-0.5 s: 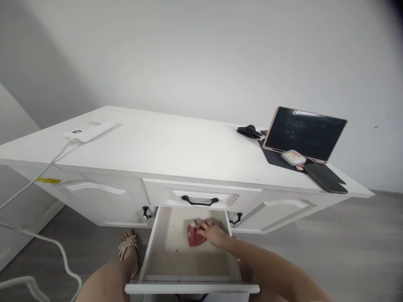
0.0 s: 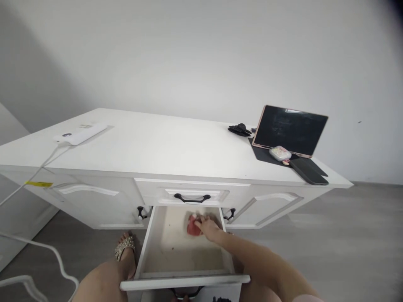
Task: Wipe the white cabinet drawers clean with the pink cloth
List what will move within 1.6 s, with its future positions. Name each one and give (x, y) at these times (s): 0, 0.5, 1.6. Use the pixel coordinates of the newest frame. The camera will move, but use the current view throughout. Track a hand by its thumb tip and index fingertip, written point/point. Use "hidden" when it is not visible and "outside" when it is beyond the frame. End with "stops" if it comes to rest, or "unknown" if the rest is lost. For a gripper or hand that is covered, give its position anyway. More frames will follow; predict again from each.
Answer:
pink cloth: (195, 225) (206, 236) (169, 232)
white drawer with black handle: (185, 248) (186, 244) (188, 221)
left hand: (139, 234)/(140, 232) (191, 287)/(182, 294) (188, 243)/(185, 238)
right hand: (203, 231)/(196, 224) (214, 252)/(203, 235) (170, 246)/(164, 238)

